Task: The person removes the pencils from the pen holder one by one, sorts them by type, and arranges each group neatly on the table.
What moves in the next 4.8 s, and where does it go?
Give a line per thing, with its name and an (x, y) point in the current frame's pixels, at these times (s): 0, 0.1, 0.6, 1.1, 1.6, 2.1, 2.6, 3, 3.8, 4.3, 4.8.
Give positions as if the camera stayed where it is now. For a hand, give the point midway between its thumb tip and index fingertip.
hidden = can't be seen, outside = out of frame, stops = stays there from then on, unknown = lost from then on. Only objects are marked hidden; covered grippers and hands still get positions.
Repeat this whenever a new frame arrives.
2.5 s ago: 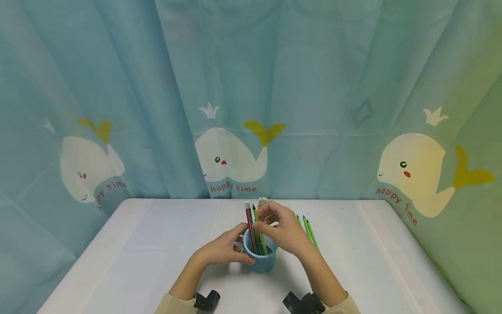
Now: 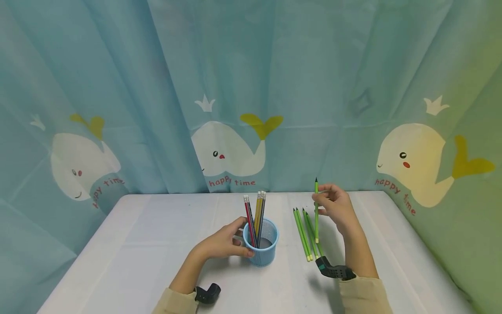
green pencil: (317, 211) (317, 213) (313, 222) (311, 229) (308, 233) (303, 232) stops
red striped pencil: (251, 222) (251, 222) (251, 222) (251, 222) (251, 222) (251, 222) (251, 222) (246, 221) (237, 217) (233, 214) (221, 211)
left hand: (254, 239) (254, 239) (254, 239) (254, 239) (254, 239) (253, 236) (244, 218) (246, 216) (239, 211) (234, 208) (219, 200)
right hand: (316, 193) (315, 195) (311, 204) (307, 212) (305, 214) (290, 211) (258, 238) stops

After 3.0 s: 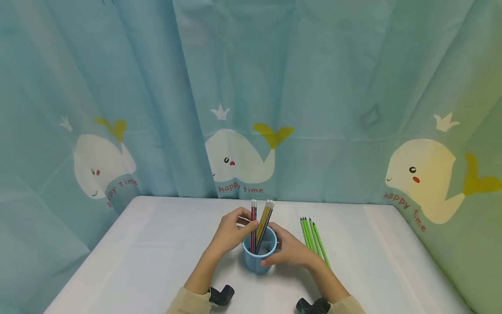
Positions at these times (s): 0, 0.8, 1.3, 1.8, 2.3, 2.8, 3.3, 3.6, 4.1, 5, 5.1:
red striped pencil: (253, 227) (245, 221) (242, 218) (231, 214) (222, 214) (220, 213) (220, 221) (219, 224) (218, 231) (216, 243) (216, 244)
left hand: (254, 221) (248, 216) (243, 212) (230, 203) (220, 200) (220, 200) (224, 204) (223, 208) (224, 215) (223, 226) (223, 228)

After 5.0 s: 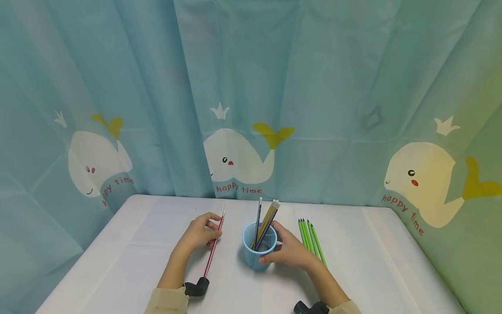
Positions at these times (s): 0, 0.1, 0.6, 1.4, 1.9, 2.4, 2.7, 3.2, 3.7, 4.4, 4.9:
dark blue striped pencil: (257, 223) (257, 223) (257, 223) (257, 223) (258, 222) (255, 220) (253, 219) (246, 215) (241, 213) (222, 219) (214, 219)
left hand: (220, 227) (220, 229) (219, 231) (252, 225) (261, 231) (258, 229) (256, 225) (249, 219) (240, 213) (226, 210) (219, 204)

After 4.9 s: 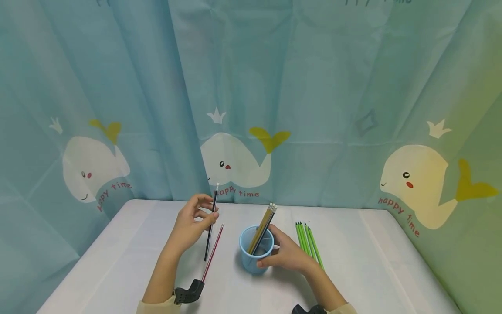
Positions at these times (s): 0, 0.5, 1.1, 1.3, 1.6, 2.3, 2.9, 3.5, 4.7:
dark blue striped pencil: (211, 223) (207, 232) (206, 248) (205, 250) (208, 253) (206, 258) stops
yellow pencil: (260, 228) (260, 228) (260, 228) (260, 228) (260, 228) (260, 228) (260, 228) (260, 225) (244, 216)
left hand: (216, 208) (213, 215) (214, 234) (213, 237) (214, 241) (244, 225) (264, 236) (263, 236) (247, 218)

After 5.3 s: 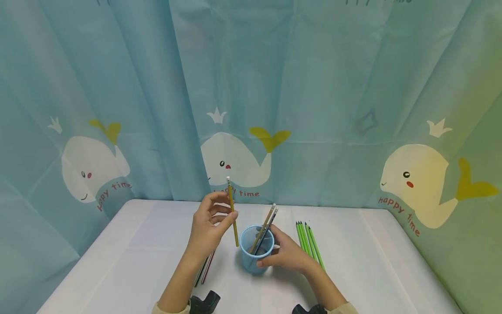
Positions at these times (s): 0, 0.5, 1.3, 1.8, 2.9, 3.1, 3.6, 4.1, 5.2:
yellow pencil: (233, 212) (212, 206) (202, 214) (205, 230) (202, 250) stops
left hand: (232, 205) (212, 198) (204, 203) (208, 214) (208, 237) (209, 240) (207, 244) (210, 230) (273, 240)

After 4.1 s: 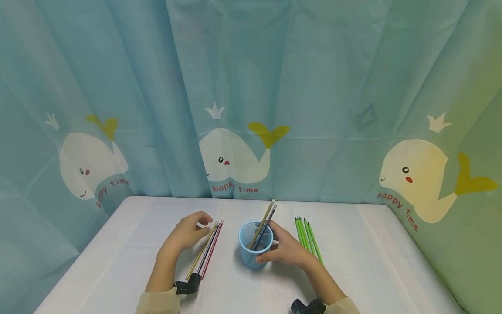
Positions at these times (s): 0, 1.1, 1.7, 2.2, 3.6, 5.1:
yellow pencil: (261, 224) (261, 224) (265, 217) (257, 220) (223, 202) (200, 223)
left hand: (209, 227) (272, 236) (268, 236) (263, 233) (225, 202) (203, 208)

